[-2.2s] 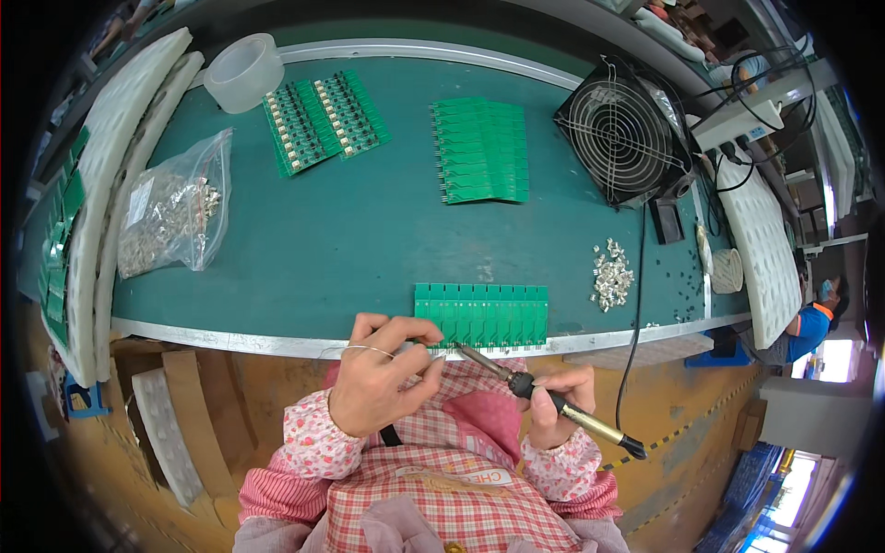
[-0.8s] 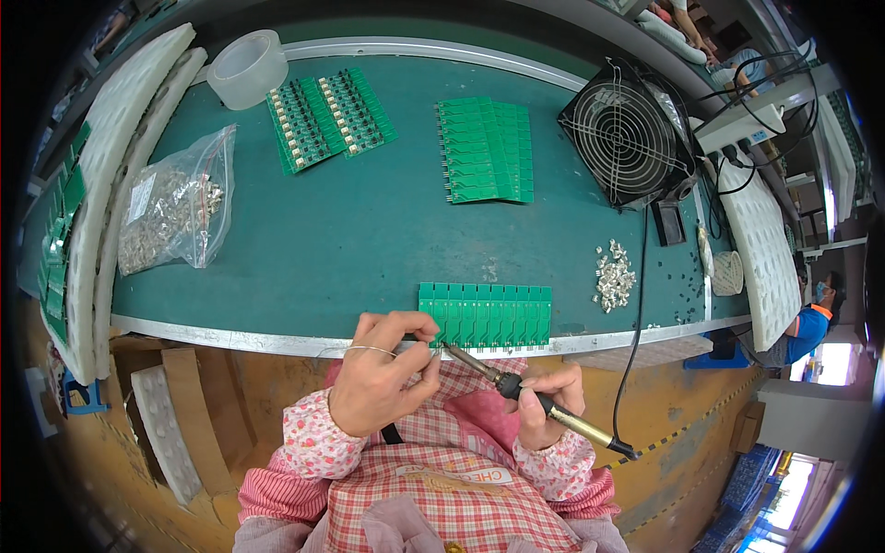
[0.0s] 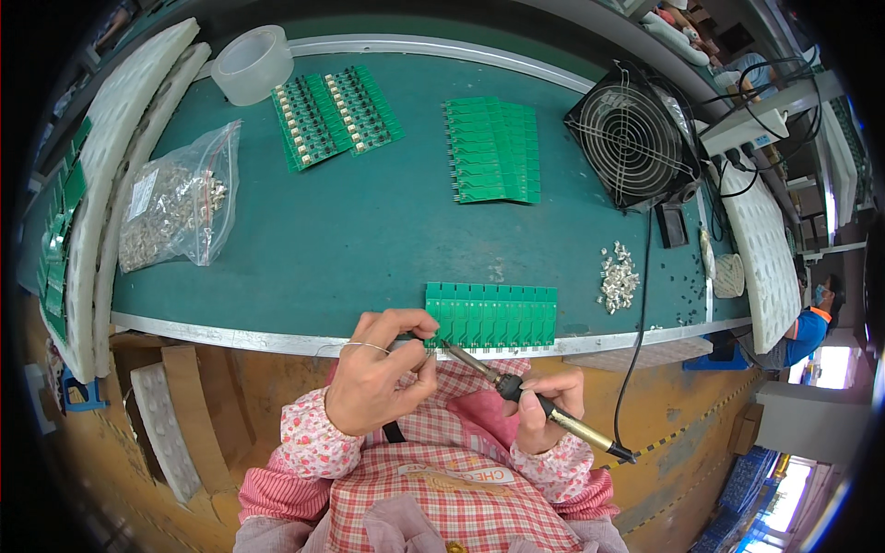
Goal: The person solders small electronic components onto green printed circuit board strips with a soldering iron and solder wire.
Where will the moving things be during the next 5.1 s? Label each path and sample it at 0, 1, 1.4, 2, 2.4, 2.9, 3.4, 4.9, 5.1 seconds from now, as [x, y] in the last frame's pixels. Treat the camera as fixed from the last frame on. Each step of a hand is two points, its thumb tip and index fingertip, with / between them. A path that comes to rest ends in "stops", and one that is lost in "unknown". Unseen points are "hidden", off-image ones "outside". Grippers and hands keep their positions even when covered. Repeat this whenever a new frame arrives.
soldering iron: [534, 401] [524, 405] [597, 357] [623, 349] [643, 369] [722, 275] [693, 220] [710, 212] [710, 212]
thin solder wire: [376, 347] [370, 343] [356, 325] hidden hidden hidden hidden hidden hidden
green circuit board strip: [491, 315] [491, 315] [491, 315] [498, 262] [473, 122] [447, 121] stops
green circuit board strip with connectors: [310, 123] [310, 123] [310, 123] [310, 123] [310, 123] [293, 119] [299, 127] [483, 268] [484, 267]
left hand: [424, 363]/[416, 365] [422, 358]/[411, 361] [408, 335]/[400, 328] [449, 245]/[447, 240] [432, 139]/[425, 136] [300, 116]/[261, 109] [306, 129]/[280, 116] [514, 253]/[510, 228] [519, 261]/[517, 236]
right hand: [519, 393]/[534, 382] [508, 395]/[521, 387] [573, 348]/[584, 330] [595, 345]/[604, 329] [617, 360]/[626, 344] [720, 269]/[716, 265] [694, 222]/[681, 211] [568, 298]/[580, 295] [565, 301]/[575, 295]

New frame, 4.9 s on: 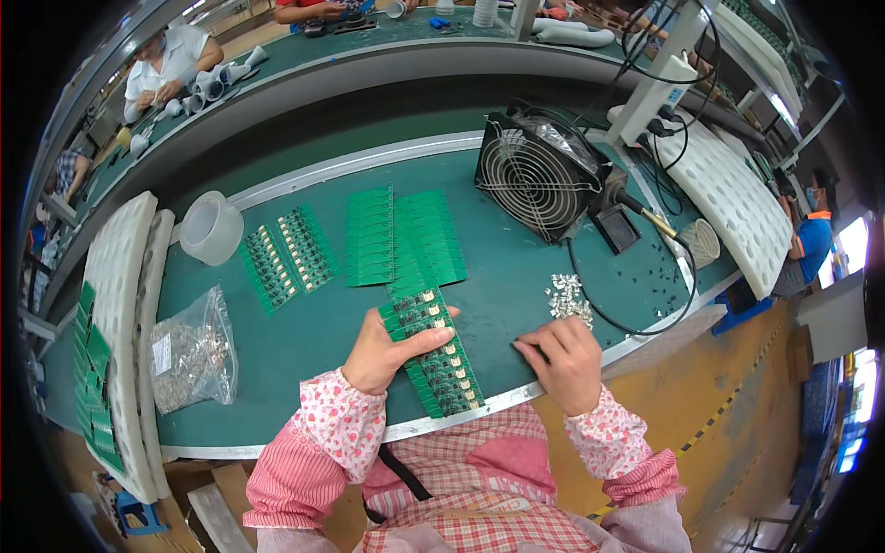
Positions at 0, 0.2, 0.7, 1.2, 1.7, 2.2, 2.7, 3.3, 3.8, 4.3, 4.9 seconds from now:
left hand: [449, 334]/[446, 311] [457, 338]/[454, 315] [473, 341]/[470, 325] [470, 343]/[466, 325] [470, 348]/[464, 330] [462, 344]/[456, 327] stops
right hand: [529, 344]/[536, 339] [527, 348]/[531, 341] [485, 308]/[483, 308] [485, 306]/[481, 310] [483, 309]/[484, 313] [492, 328]/[501, 321] [557, 328]/[562, 320] [533, 330]/[534, 315] [514, 345]/[517, 335] [498, 343]/[495, 331] [477, 317]/[473, 319]

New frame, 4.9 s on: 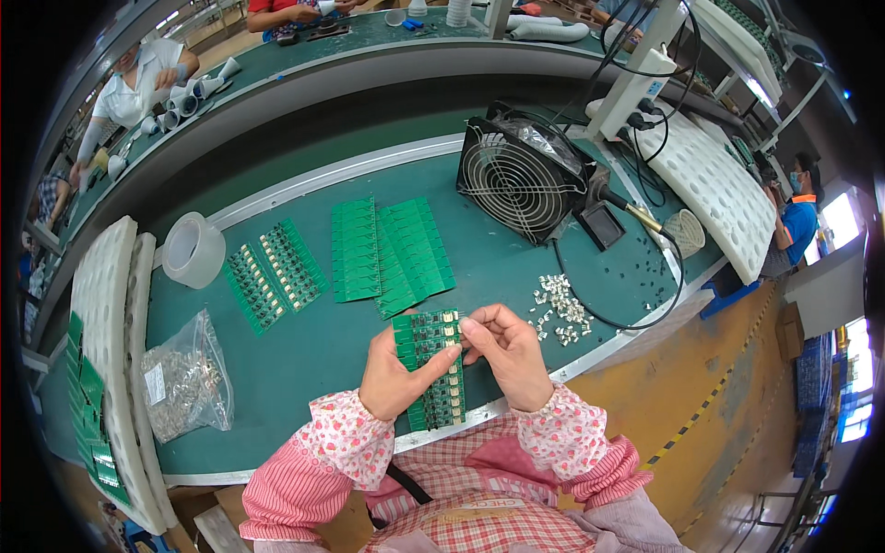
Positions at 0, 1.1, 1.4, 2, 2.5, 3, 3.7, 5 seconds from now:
green circuit board strip with connectors: [430, 369] [422, 361] [428, 366] [427, 371] [422, 374] [442, 348] [428, 340] [423, 350]
small silver component: hidden hidden [476, 331] [454, 341] [446, 345] hidden hidden hidden
left hand: [456, 352]/[450, 333] [443, 344]/[435, 328] [452, 351]/[444, 333] [450, 352]/[441, 339] [448, 358]/[434, 344] [462, 361]/[451, 322] [448, 349]/[440, 322] [447, 355]/[442, 332]
right hand: [467, 326]/[463, 327] [539, 317]/[539, 310] [487, 334]/[485, 328] [463, 345]/[462, 340] [454, 348]/[457, 342] [487, 326]/[489, 313] [508, 334]/[511, 323] [460, 331]/[464, 327]

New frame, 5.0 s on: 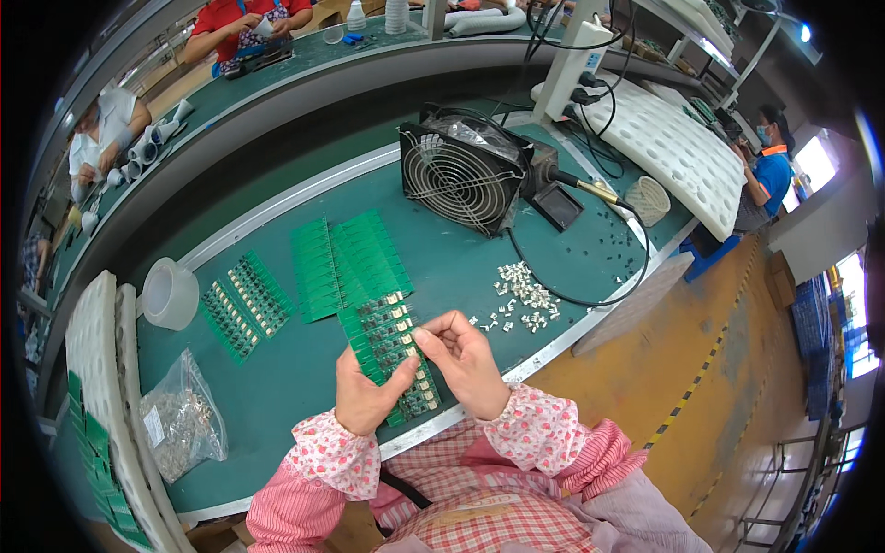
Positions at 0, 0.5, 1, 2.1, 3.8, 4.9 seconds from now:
green circuit board strip with connectors: [390, 358] [385, 350] [387, 353] [387, 357] [365, 332] [385, 342]
small silver component: hidden hidden [439, 338] [416, 346] hidden hidden
left hand: [413, 359]/[405, 337] [403, 348]/[395, 333] [409, 351]/[399, 331] [414, 360]/[403, 338] [380, 333]/[372, 314] [411, 351]/[406, 333]
right hand: [423, 334]/[427, 330] [478, 329]/[484, 319] [446, 337]/[446, 332] [419, 346]/[422, 343] [495, 333]/[495, 321] [430, 339]/[427, 338]

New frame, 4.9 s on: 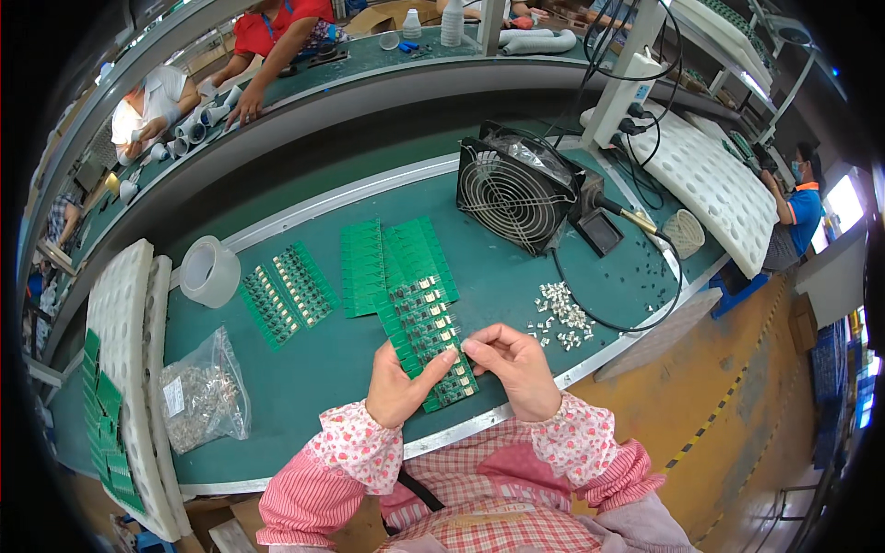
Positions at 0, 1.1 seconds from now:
green circuit board strip with connectors: [427, 344] [408, 333]
left hand: [451, 355]/[448, 337] [434, 354]/[427, 335]
right hand: [471, 346]/[467, 345] [525, 340]/[536, 328]

